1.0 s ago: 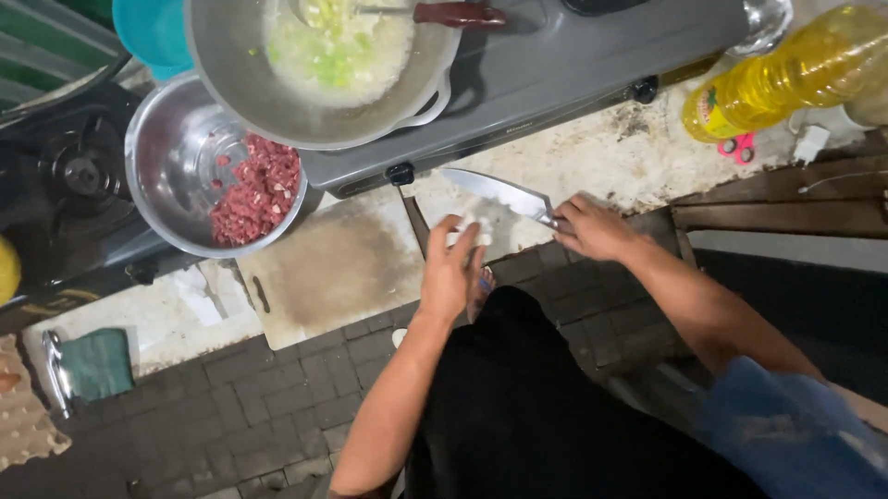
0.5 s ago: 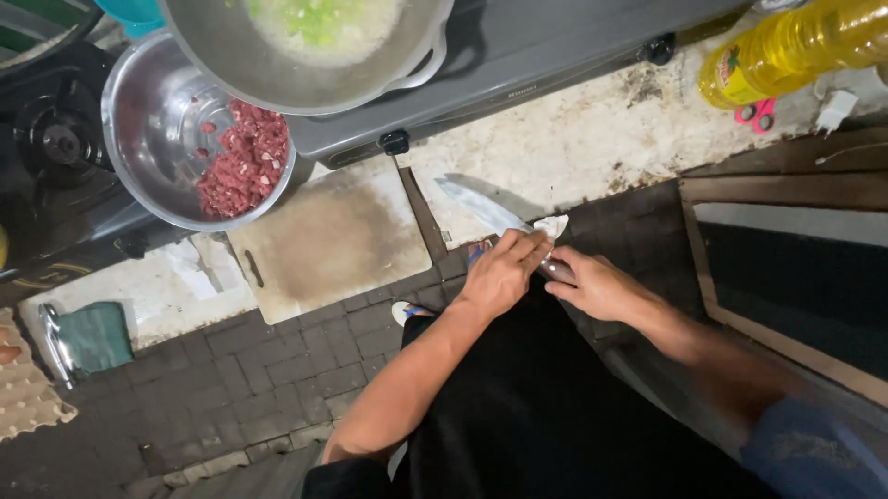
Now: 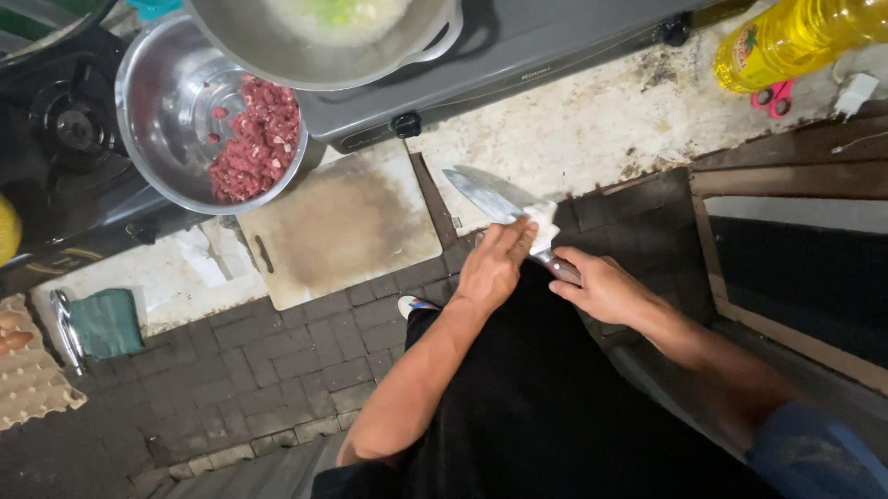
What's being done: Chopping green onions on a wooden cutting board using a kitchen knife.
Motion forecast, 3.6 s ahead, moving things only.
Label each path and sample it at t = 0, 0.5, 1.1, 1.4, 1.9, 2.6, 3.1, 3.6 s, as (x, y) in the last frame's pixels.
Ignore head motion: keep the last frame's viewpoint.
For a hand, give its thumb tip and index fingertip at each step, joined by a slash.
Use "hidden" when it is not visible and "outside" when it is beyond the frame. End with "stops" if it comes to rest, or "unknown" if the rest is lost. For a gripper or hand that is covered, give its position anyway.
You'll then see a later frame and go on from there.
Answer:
kitchen knife with brown handle: (511, 219) (516, 242) (560, 253) (550, 226) (503, 252) (615, 245) (586, 130) (595, 117)
crumpled white tissue: (541, 225) (492, 208) (442, 240) (512, 249) (525, 244) (421, 213) (433, 239) (420, 247)
left hand: (517, 247)/(533, 226) (479, 235)/(487, 208) (432, 251)/(434, 235) (507, 260)/(498, 237) (516, 270)/(513, 256) (421, 228)/(415, 213) (422, 251)/(419, 236) (410, 256)/(405, 246)
right hand: (550, 287)/(555, 254) (552, 302)/(557, 267) (601, 277)/(576, 298) (591, 264)/(560, 291) (542, 303)/(554, 296) (634, 301)/(641, 288) (630, 168)/(630, 140) (618, 170)/(626, 147)

